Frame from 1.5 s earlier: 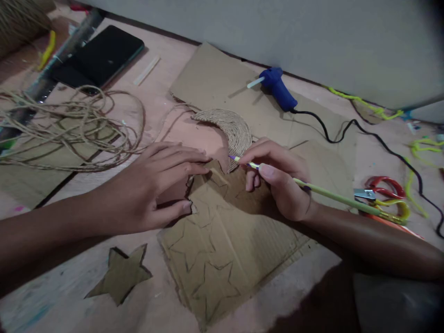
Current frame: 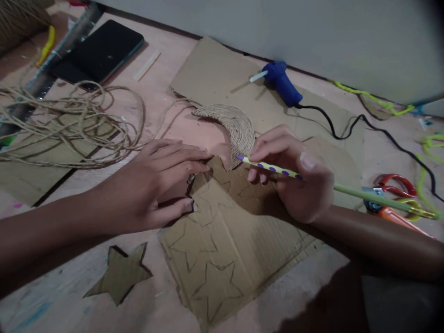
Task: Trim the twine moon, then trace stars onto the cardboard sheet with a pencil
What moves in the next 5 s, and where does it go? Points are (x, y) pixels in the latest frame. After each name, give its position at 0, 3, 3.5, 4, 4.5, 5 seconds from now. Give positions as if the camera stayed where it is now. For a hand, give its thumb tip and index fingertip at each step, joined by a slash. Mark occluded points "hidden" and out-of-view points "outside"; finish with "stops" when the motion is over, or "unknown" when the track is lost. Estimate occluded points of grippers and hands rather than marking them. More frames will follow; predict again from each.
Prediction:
green pencil with purple dots: (333, 187) hidden hidden hidden (351, 228) (325, 217)
left hand: (193, 196)/(208, 175) (201, 252)/(196, 316) (195, 205)/(214, 160) (198, 209)/(218, 166) (196, 212)/(217, 175) (198, 214)/(222, 176)

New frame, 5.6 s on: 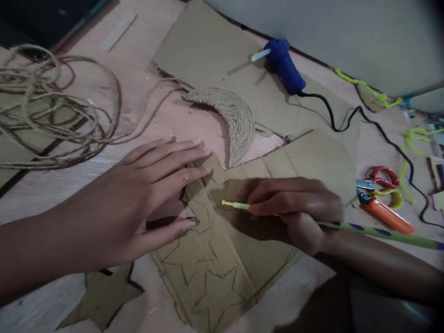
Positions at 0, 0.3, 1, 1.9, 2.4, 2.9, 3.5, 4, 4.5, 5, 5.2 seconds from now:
green pencil with purple dots: (336, 226) (338, 223) (339, 224) (320, 145) (361, 205) (335, 196) (331, 196) (329, 197) (330, 194) (331, 194) (328, 196)
left hand: (195, 214)/(223, 172) (194, 215)/(219, 173) (192, 209)/(214, 174) (190, 211)/(215, 171) (193, 213)/(214, 174) (189, 208)/(211, 176) (188, 208)/(211, 176) (189, 207)/(213, 175) (191, 208)/(212, 176) (193, 215)/(214, 175) (193, 214)/(211, 175)
right hand: (270, 196)/(255, 221) (272, 196)/(257, 218) (273, 199)/(263, 224) (305, 143)/(313, 124) (307, 168)/(320, 170) (271, 182)/(254, 198) (270, 183)/(253, 201) (267, 186)/(253, 205) (269, 189)/(253, 205) (268, 191)/(256, 211) (266, 191)/(252, 208)

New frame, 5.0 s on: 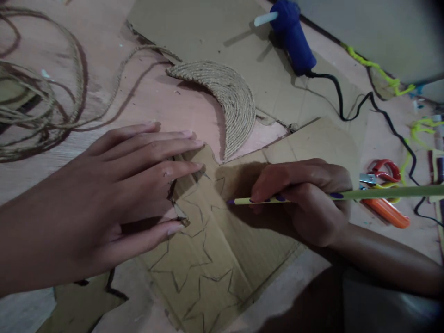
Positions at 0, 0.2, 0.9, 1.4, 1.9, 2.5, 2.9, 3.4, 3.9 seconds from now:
green pencil with purple dots: (344, 195) (340, 197) (336, 194) (347, 186) (360, 194) (360, 198) (360, 199) (360, 209) (373, 204)
left hand: (182, 215)/(207, 170) (182, 214)/(204, 169) (182, 216)/(205, 168) (182, 218)/(206, 169) (177, 210)/(206, 155) (175, 201)/(206, 160) (174, 200)/(201, 161) (174, 200)/(205, 160) (175, 201)/(201, 163)
right hand: (268, 189)/(254, 211) (266, 187)/(250, 208) (265, 185)/(255, 208) (276, 180)/(267, 195) (299, 152)/(268, 169) (295, 158)/(257, 177) (293, 163)/(259, 181) (282, 181)/(253, 193) (279, 181)/(262, 176)

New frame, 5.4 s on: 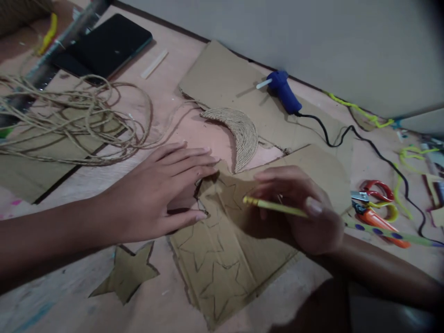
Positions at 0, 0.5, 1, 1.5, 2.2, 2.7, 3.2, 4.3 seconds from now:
green pencil with purple dots: (340, 222) (316, 212) (310, 211) (308, 215) (306, 211) (296, 208) hidden (308, 203)
left hand: (204, 209)/(218, 174) (204, 210)/(221, 176) (205, 211)/(221, 176) (203, 208)/(219, 174) (205, 210)/(222, 176) (212, 216)/(212, 198) (184, 157)/(159, 184) (205, 213)/(226, 177)
right hand: (291, 193)/(261, 198) (247, 201)/(241, 225) (245, 201)/(240, 228) (246, 199)/(239, 223) (242, 199)/(234, 223) (247, 197)/(233, 216) unknown

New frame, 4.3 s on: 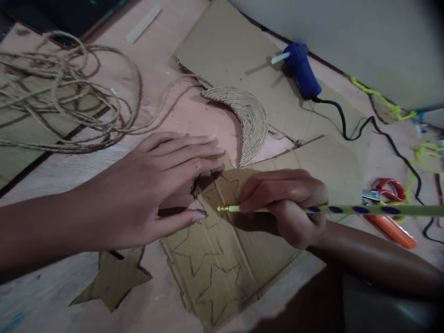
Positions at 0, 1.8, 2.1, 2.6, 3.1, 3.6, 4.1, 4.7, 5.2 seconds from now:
green pencil with purple dots: (333, 210) (363, 170) (409, 227) (303, 174) (301, 172) (300, 167) (298, 169) (308, 166) (374, 263)
cardboard sheet with star outlines: (258, 228) (261, 234) (255, 244) (237, 258) (232, 255) (232, 255) (232, 255) (232, 255) (241, 262)
left hand: (204, 212)/(229, 172) (198, 200)/(225, 171) (193, 192)/(233, 177) (189, 181)/(232, 160) (189, 189)/(228, 162) (191, 185)/(227, 157) (190, 184)/(228, 155) (190, 189)/(223, 168) (196, 192)/(209, 186)
right hand: (253, 197)/(249, 226) (321, 176)/(323, 155) (303, 193)/(332, 189) (229, 178)/(223, 208) (229, 180)/(217, 204) (227, 181)/(220, 207) (227, 181)/(222, 206) (233, 178)/(230, 204) (296, 239)/(267, 239)

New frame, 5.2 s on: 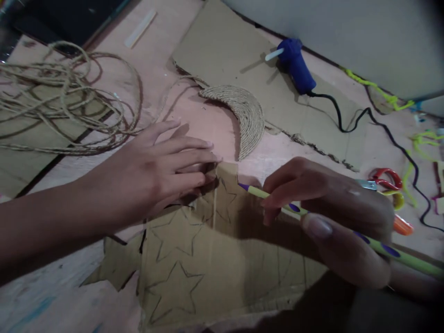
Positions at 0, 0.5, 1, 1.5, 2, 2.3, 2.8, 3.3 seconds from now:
green pencil with purple dots: (350, 234) (360, 224) (318, 230) (311, 231) (312, 234) (312, 233) (311, 228) (310, 230)
cardboard sheet with star outlines: (241, 248) (262, 228) (256, 227) stops
left hand: (197, 187)/(210, 182) (194, 185)/(221, 159) (196, 218)/(209, 181) (196, 218)/(207, 179) (195, 220)/(209, 178) (195, 220)/(209, 179) (193, 214)/(210, 178) (194, 215)/(210, 177)
right hand: (287, 220)/(262, 223) (322, 204)/(283, 206) (273, 210)/(252, 227) (269, 215)/(250, 229) stops

